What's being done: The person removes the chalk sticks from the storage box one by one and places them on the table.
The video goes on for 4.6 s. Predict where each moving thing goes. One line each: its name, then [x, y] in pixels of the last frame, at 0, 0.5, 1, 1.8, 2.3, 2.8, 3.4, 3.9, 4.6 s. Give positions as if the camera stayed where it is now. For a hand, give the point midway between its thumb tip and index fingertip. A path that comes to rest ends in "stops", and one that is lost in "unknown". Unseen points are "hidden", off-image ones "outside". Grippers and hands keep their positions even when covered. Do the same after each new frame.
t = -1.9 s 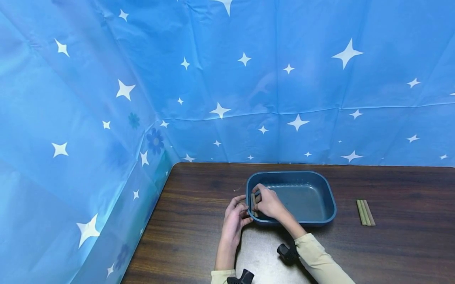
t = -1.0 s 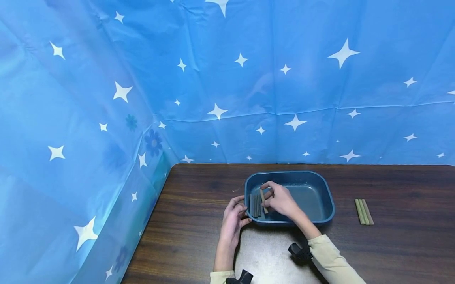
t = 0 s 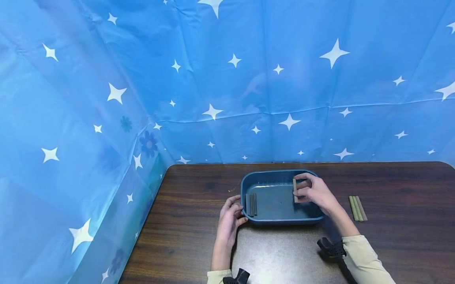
light brown chalk stick: [295, 191] [308, 187] [321, 187] [345, 193] [361, 198] [368, 206] [365, 207] stops
right hand: [284, 181] [297, 177] [309, 177] [332, 183] [348, 189] [355, 197] [352, 196] [351, 191] [325, 182]

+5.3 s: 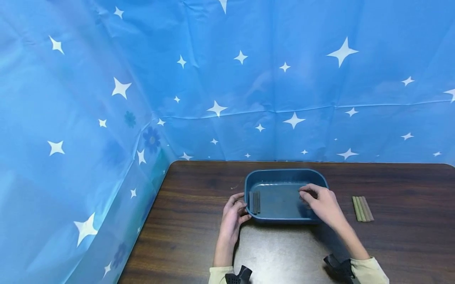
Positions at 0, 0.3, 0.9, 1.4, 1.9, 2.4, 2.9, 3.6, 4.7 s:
dark gray chalk stick: [259, 202] [259, 202] [259, 202] [259, 202] [259, 202] [257, 200] [257, 201] [258, 202] [297, 190]
right hand: [290, 187] [275, 191] [259, 193] [253, 192] [249, 191] [248, 192] [247, 195] [250, 193] [285, 180]

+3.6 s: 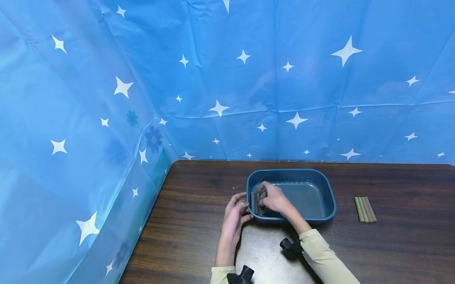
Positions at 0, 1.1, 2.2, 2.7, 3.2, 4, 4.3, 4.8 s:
dark gray chalk stick: [259, 202] [299, 190] [327, 189] [340, 190] [356, 194] [377, 203] [379, 209] [376, 209]
right hand: [251, 193] [287, 180] [313, 176] [326, 177] [340, 182] [362, 191] [363, 198] [361, 196]

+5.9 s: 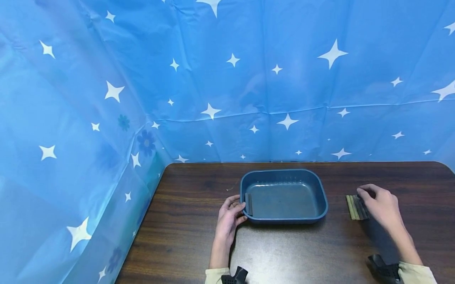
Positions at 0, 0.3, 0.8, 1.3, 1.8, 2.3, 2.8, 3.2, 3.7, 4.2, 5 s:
right hand: [345, 186] [331, 182] [309, 179] [291, 183] [275, 188] [265, 190] [255, 196] [247, 197] [245, 195] stops

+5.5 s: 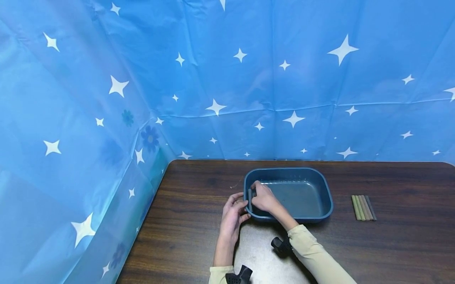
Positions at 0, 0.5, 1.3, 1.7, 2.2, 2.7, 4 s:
blue-gray chalk stick: [250, 200] [251, 199] [255, 195] [261, 194] [274, 188] [290, 185] [337, 186]
right hand: [247, 190] [247, 190] [249, 188] [255, 183] [266, 178] [280, 175] [324, 176]

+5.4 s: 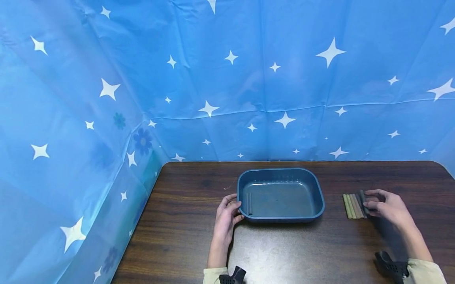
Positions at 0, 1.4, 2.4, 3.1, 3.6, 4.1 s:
right hand: [352, 193] [349, 187] [294, 184] [265, 192] [254, 194] [249, 195]

